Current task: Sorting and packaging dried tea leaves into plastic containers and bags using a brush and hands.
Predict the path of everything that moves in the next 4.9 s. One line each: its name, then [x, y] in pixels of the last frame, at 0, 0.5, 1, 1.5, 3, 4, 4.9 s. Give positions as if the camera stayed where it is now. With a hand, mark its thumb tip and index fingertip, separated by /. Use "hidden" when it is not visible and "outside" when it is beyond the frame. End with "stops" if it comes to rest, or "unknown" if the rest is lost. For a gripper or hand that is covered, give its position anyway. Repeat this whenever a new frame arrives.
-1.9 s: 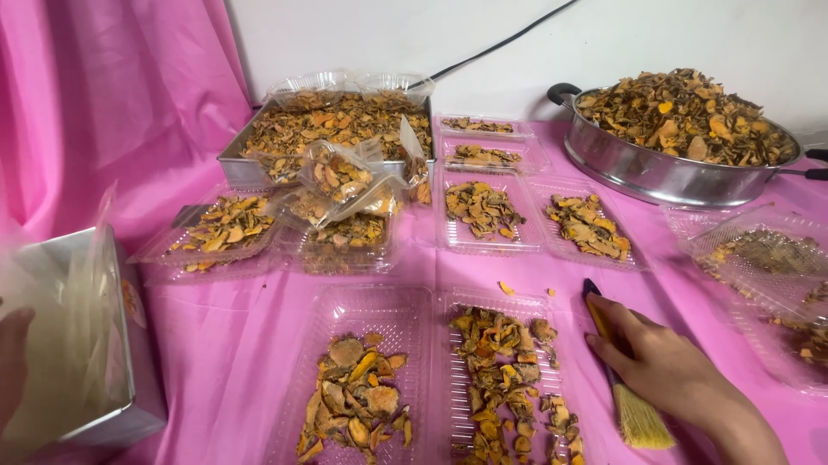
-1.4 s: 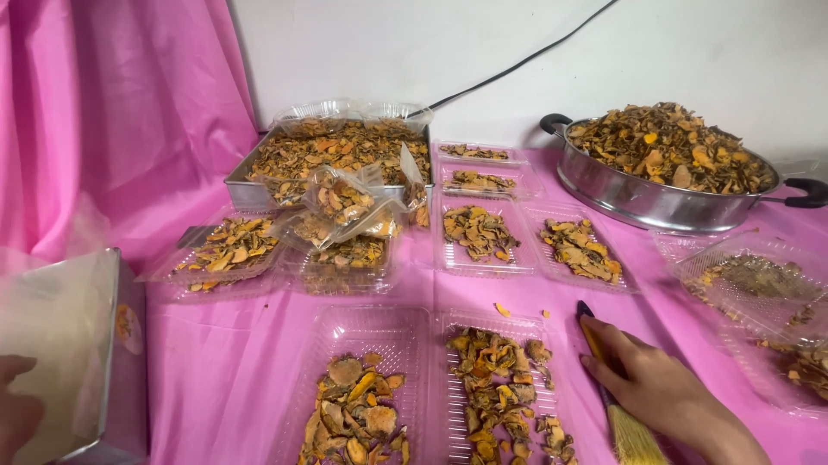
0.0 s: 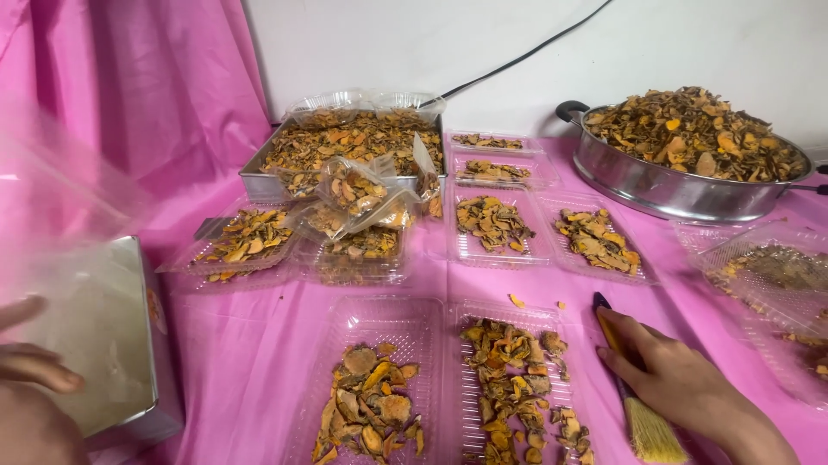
small clear plastic bag: hidden [412, 287] [446, 274] [490, 250] [524, 319] [537, 323] [552, 337]
right hand: [598, 349]/[593, 305] [606, 318]/[587, 300] [541, 310]/[558, 252] [568, 288]/[585, 278] [553, 352]/[572, 310] [569, 361]/[568, 324] [559, 355]/[544, 359]

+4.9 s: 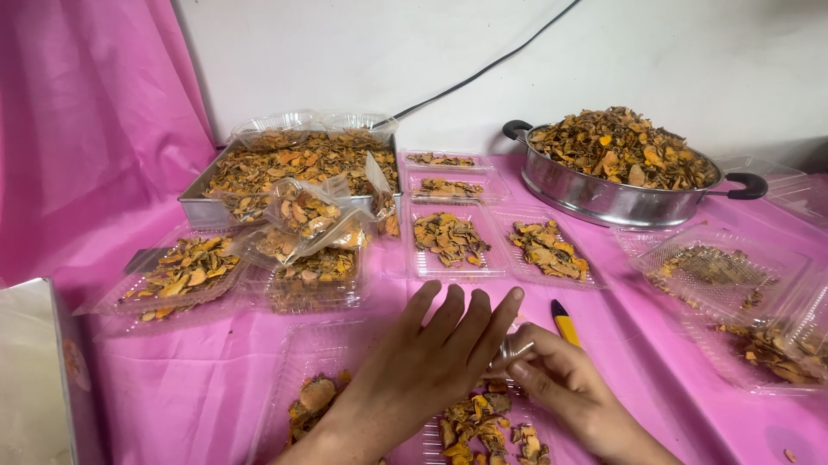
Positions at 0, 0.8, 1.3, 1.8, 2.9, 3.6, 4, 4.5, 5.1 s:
small clear plastic bag: [505, 351] [464, 254] [475, 292] [479, 309] [381, 339] [403, 357] [430, 369] [440, 361] [458, 354]
portion of dried orange-brown leaves: [485, 426] [485, 426] [485, 426] [485, 426] [485, 426] [466, 409] [489, 413] [495, 399] [493, 412]
left hand: [491, 336]/[510, 294] [449, 311]/[423, 235] [436, 292]/[436, 299] [419, 324]/[421, 334] [498, 358]/[517, 315] [393, 415]/[399, 339] [425, 449]/[420, 327] [447, 431]/[437, 323] [483, 397]/[459, 311]
right hand: [513, 369]/[499, 374] [555, 316]/[518, 299] [557, 314]/[514, 313] [555, 339]/[554, 361] [567, 445]/[510, 362] [456, 451]/[434, 357] [482, 386]/[460, 367] [493, 375]/[478, 355] [489, 361]/[467, 326]

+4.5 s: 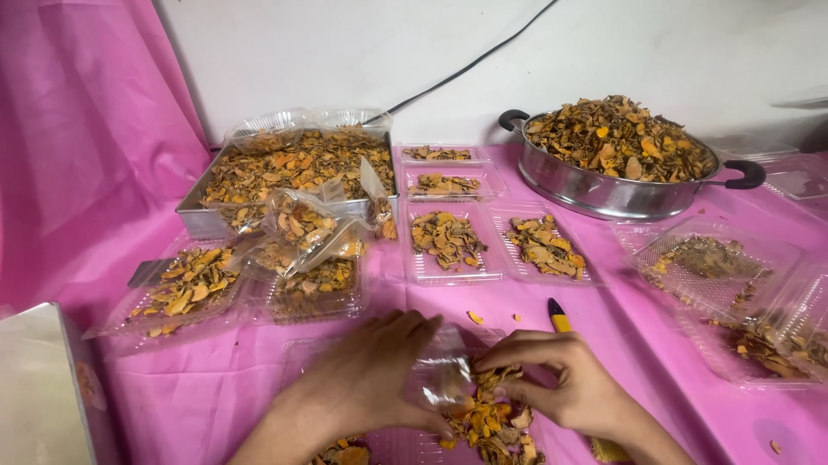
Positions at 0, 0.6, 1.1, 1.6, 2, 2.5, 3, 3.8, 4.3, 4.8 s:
small clear plastic bag: [440, 372] [458, 364] [466, 364] [415, 302] [412, 390] [437, 393] [438, 394] [479, 386] [477, 377] [420, 308]
portion of dried orange-brown leaves: [494, 413] [492, 423] [493, 429] [484, 422] [487, 423] [468, 447] [474, 440] [504, 444] [501, 452] [501, 452]
left hand: [449, 442]/[437, 333] [483, 408]/[458, 321] [487, 405]/[461, 313] [451, 350]/[423, 270] [416, 443]/[426, 320] outside/[435, 376] outside/[429, 367] [496, 438]/[462, 332] [499, 414]/[461, 315] [458, 372]/[428, 285]
right hand: [492, 386]/[477, 367] [488, 371]/[466, 336] [495, 357]/[487, 332] [518, 358]/[499, 345] [517, 445]/[472, 396] [458, 421]/[446, 389] [465, 434]/[443, 403] [501, 361]/[495, 330] [522, 355]/[505, 324] [542, 380]/[512, 357]

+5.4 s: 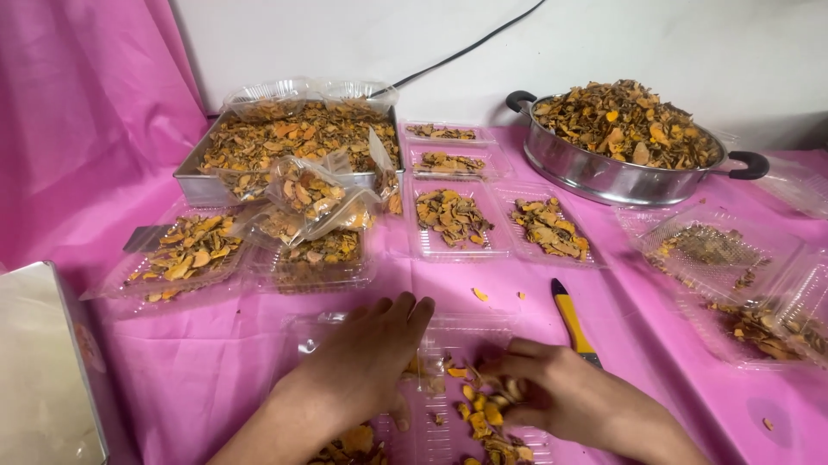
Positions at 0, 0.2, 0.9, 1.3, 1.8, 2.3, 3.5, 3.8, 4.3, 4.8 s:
small clear plastic bag: [420, 362] [421, 360] [419, 359] [453, 346] [479, 344] [478, 334] [485, 335] [487, 335] [483, 319] [435, 307]
portion of dried orange-brown leaves: [492, 411] [475, 399] [508, 398] [527, 397] [519, 295] [516, 288] [520, 289] [510, 304] [482, 334] [445, 363]
left hand: [390, 401]/[424, 315] [392, 397]/[426, 322] [401, 420]/[424, 325] [458, 424]/[452, 287] [520, 397]/[476, 273] [510, 378]/[468, 267] [505, 375]/[460, 268] [513, 376]/[464, 272] [522, 368]/[472, 263] [432, 311]/[423, 201]
right hand: [501, 420]/[474, 367] [472, 391]/[456, 337] [448, 418]/[452, 403] [528, 317]/[516, 327] [529, 250]/[516, 274] [520, 244]/[510, 263] [535, 250]/[524, 243] [532, 275]/[512, 237] [544, 279]/[513, 227] [570, 332]/[529, 334]

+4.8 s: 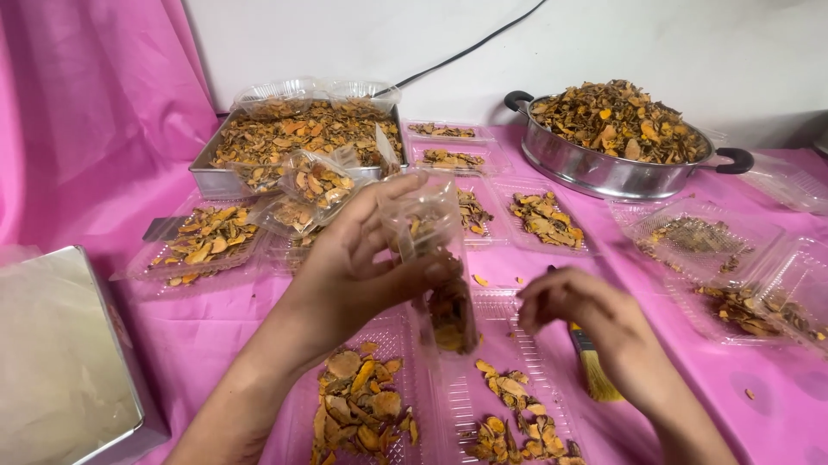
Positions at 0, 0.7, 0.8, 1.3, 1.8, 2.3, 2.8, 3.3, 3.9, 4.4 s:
small clear plastic bag: [440, 274] [468, 275] [485, 281] [480, 278] [422, 242] [466, 303] [475, 302] [466, 300] [419, 279] [422, 281]
portion of dried orange-brown leaves: [450, 313] [457, 301] [481, 284] [475, 281] [418, 247] [445, 313] [456, 315] [453, 314] [414, 291] [416, 294]
left hand: [438, 273]/[427, 182] [517, 325]/[457, 218] [530, 319]/[471, 226] [520, 315]/[469, 226] [467, 286]/[394, 178] [500, 358]/[480, 254] [511, 351]/[481, 253] [506, 348]/[476, 248] [459, 282]/[415, 231] [460, 293]/[424, 239]
right hand: [560, 301]/[523, 306] [552, 461]/[528, 403] [546, 454]/[525, 411] [502, 442]/[500, 368] [436, 436]/[419, 387] [505, 370]/[496, 370] [508, 268]/[490, 250] [504, 239]/[491, 234] [524, 435]/[492, 378] [486, 409]/[467, 339]

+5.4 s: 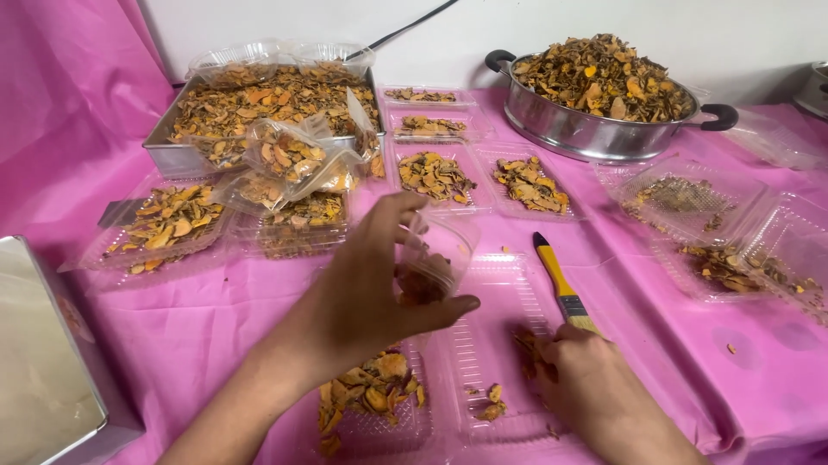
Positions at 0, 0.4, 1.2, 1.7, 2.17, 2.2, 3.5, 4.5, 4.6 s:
small clear plastic bag: [432, 265] [448, 277] [455, 289] [434, 241] [439, 281] [438, 279] [447, 290] stops
portion of dried orange-brown leaves: [423, 280] [437, 291] [444, 302] [425, 264] [427, 292] [428, 293] [438, 302] stops
left hand: [472, 309]/[427, 204] [492, 333]/[462, 218] [509, 321]/[459, 204] [464, 285]/[427, 175] [479, 324]/[443, 213] [480, 325]/[443, 214] [488, 338]/[457, 221] stops
right hand: [543, 366]/[548, 372] [591, 286]/[563, 271] [460, 255]/[461, 268] [541, 221]/[524, 220] [548, 371]/[507, 331] [548, 375]/[508, 335] [574, 328]/[552, 298] [510, 427]/[483, 406] [498, 425]/[482, 414]

